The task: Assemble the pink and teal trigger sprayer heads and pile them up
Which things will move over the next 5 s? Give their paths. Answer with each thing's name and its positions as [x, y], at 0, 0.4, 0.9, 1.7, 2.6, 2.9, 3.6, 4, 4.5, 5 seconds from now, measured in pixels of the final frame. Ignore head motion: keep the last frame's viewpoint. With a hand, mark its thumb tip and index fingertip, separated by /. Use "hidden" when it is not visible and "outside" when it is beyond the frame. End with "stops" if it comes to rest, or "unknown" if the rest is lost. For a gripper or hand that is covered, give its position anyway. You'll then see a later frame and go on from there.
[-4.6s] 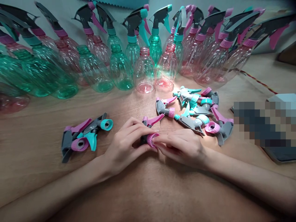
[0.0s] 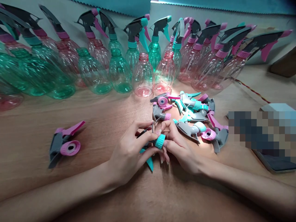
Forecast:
teal and gray trigger sprayer head: [150, 144] [150, 144] [153, 142] [146, 134] [145, 133] [137, 122] [139, 129] stops
left hand: [157, 145]/[160, 140] [155, 146]/[158, 138] [157, 146]/[159, 135] [153, 140]/[153, 125] [145, 136]/[153, 131] [143, 127]/[142, 116] [149, 132]/[145, 126] [149, 131]/[146, 124] [148, 133]/[145, 126] [151, 133]/[149, 127]
right hand: [160, 142]/[162, 136] [158, 141]/[160, 135] [165, 143]/[160, 134] [158, 134]/[160, 128] [155, 143]/[159, 135] [156, 141]/[156, 141] [158, 137]/[155, 136] [145, 118]/[142, 119] [143, 118]/[140, 119] [149, 124]/[142, 120]

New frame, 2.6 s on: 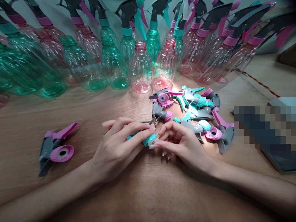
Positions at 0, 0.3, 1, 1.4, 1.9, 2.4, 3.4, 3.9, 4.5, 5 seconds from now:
teal and gray trigger sprayer head: [143, 138] [135, 127] [138, 133] [139, 132] [140, 132] [143, 132] [149, 145] [149, 145] [150, 146] [149, 143]
left hand: [144, 138]/[153, 133] [142, 130]/[140, 117] [149, 134]/[144, 127] [148, 134]/[145, 125] [147, 135]/[144, 127] [151, 135]/[149, 128] [157, 151]/[154, 140] [159, 151]/[156, 140] [159, 153]/[154, 142] [157, 148]/[153, 142]
right hand: [155, 147]/[160, 138] [156, 144]/[157, 144] [158, 140]/[156, 138] [143, 120]/[140, 121] [141, 119]/[138, 121] [148, 127]/[140, 122] [153, 142]/[137, 113] [156, 135]/[144, 121] [157, 142]/[139, 118] [154, 137]/[141, 117]

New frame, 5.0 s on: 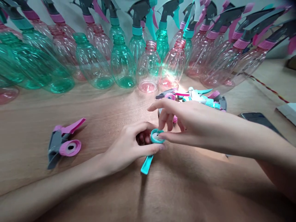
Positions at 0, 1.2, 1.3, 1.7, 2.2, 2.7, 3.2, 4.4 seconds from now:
teal and gray trigger sprayer head: [155, 141] [203, 99] [201, 101] [204, 110] stops
pink and gray trigger sprayer head: [63, 142] [63, 142] [63, 142] [63, 142] [69, 146] [126, 125] [146, 127] [149, 127]
left hand: [164, 147]/[160, 141] [193, 95]/[195, 95] [195, 102]/[198, 100] [175, 102]/[173, 100] [83, 144]/[83, 121] [129, 132]/[137, 121] [143, 133]/[154, 113] [146, 135]/[152, 124]
right hand: [162, 135]/[150, 115] [185, 113]/[190, 102] [183, 114]/[187, 103] [182, 113]/[179, 109] [186, 99]/[185, 92] [152, 119]/[149, 103] [156, 118]/[150, 112] [158, 132]/[156, 134]

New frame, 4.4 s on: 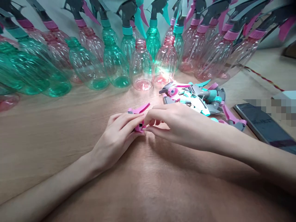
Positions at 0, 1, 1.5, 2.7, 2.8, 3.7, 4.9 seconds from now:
pink and gray trigger sprayer head: [138, 122] [137, 130] [139, 129] [138, 129] [137, 128] [136, 130] [135, 129]
left hand: [140, 131]/[145, 120] [144, 140]/[146, 133] [141, 138]/[144, 135] [145, 139]/[148, 130] [144, 138]/[146, 128] [144, 139]/[142, 123] [143, 138]/[140, 124]
right hand: [150, 127]/[149, 129] [145, 138]/[154, 131] [150, 139]/[150, 134] [152, 130]/[149, 122] [154, 128]/[154, 122] [147, 125]/[151, 124] [144, 135]/[142, 126]

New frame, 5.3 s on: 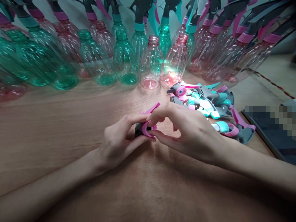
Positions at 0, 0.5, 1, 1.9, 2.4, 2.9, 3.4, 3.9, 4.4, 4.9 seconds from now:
pink and gray trigger sprayer head: [145, 126] [143, 126] [138, 117] [186, 104] [168, 107] stops
left hand: [152, 134]/[151, 121] [151, 134]/[150, 120] [144, 123]/[150, 113] [205, 110]/[215, 99] [182, 95]/[182, 91] [201, 93]/[193, 95] [190, 118]/[186, 97] [186, 138]/[187, 101] [195, 125]/[197, 100] [182, 140]/[192, 110]
right hand: [154, 131]/[152, 124] [153, 135]/[150, 127] [164, 171]/[152, 156] [177, 186]/[167, 167] [217, 80]/[214, 79] [197, 96]/[193, 86] [217, 89]/[213, 83] [207, 100]/[206, 83] [205, 144]/[205, 111] [200, 145]/[202, 112]

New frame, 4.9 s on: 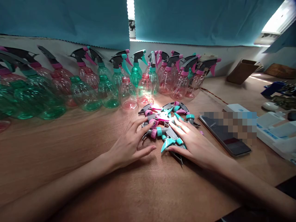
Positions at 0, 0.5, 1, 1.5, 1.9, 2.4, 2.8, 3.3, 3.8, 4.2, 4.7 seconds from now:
pink and gray trigger sprayer head: [149, 133] [149, 133] [148, 134] [144, 139] [139, 141] [132, 139] [131, 141] [129, 141] [130, 140] [129, 138] [129, 136]
left hand: [154, 147]/[156, 123] [150, 143]/[152, 131] [152, 143]/[151, 136] [149, 141]/[152, 136] [144, 146]/[146, 134] [141, 145]/[140, 132] [143, 148]/[142, 138] [142, 147]/[140, 138] [140, 145]/[140, 137] [140, 142]/[139, 136] [138, 140]/[138, 134]
right hand: [168, 149]/[168, 124] [166, 142]/[161, 126] [149, 131]/[153, 132] [161, 125]/[164, 125] [156, 131]/[163, 129] [146, 129]/[150, 129] [143, 142]/[147, 140] [141, 144]/[147, 136] [143, 144]/[145, 136] [143, 143]/[144, 137] [137, 142]/[140, 133]

